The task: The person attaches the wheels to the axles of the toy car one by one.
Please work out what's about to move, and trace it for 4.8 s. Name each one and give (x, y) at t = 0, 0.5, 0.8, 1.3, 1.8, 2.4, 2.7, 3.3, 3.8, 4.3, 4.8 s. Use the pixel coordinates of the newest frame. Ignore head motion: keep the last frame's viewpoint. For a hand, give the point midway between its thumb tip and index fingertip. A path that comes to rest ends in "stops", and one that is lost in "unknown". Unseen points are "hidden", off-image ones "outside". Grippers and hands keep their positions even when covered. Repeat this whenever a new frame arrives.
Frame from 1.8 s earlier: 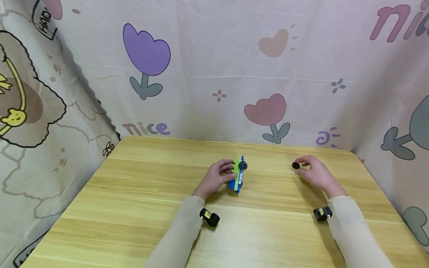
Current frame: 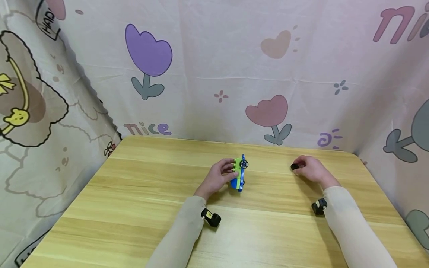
black toy wheel: (294, 166) (290, 166) (285, 167) (283, 169) (279, 171) (274, 170) (269, 173) (263, 177) (254, 181) (250, 182) (247, 181)
right hand: (291, 169) (287, 168) (282, 169) (281, 171) (277, 173) (272, 173) (267, 175) (259, 180) (250, 184) (245, 185) (243, 185)

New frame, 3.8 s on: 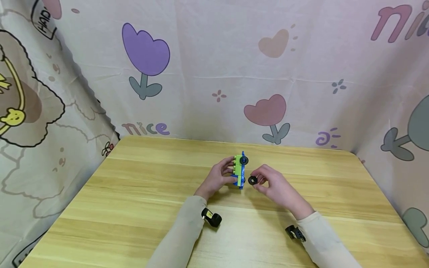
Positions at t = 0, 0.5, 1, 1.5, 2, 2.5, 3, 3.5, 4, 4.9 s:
black toy wheel: (253, 180) (248, 181) (245, 180) stops
right hand: (249, 183) (243, 184) (242, 184) (240, 185) (239, 183) (243, 178) (243, 180) (244, 181) (245, 180) (253, 173)

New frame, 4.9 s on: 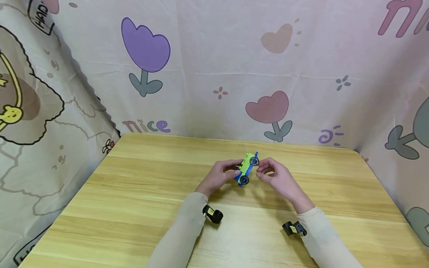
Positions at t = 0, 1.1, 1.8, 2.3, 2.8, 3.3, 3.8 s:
green and blue toy car: (247, 169) (248, 178) (248, 169) (246, 165) (245, 155) stops
black toy wheel: (244, 180) (241, 189) (237, 176) (235, 171) (234, 161) stops
left hand: (238, 167) (241, 176) (232, 167) (228, 162) (228, 153) stops
right hand: (255, 171) (255, 169) (259, 169) (257, 164) (255, 156) stops

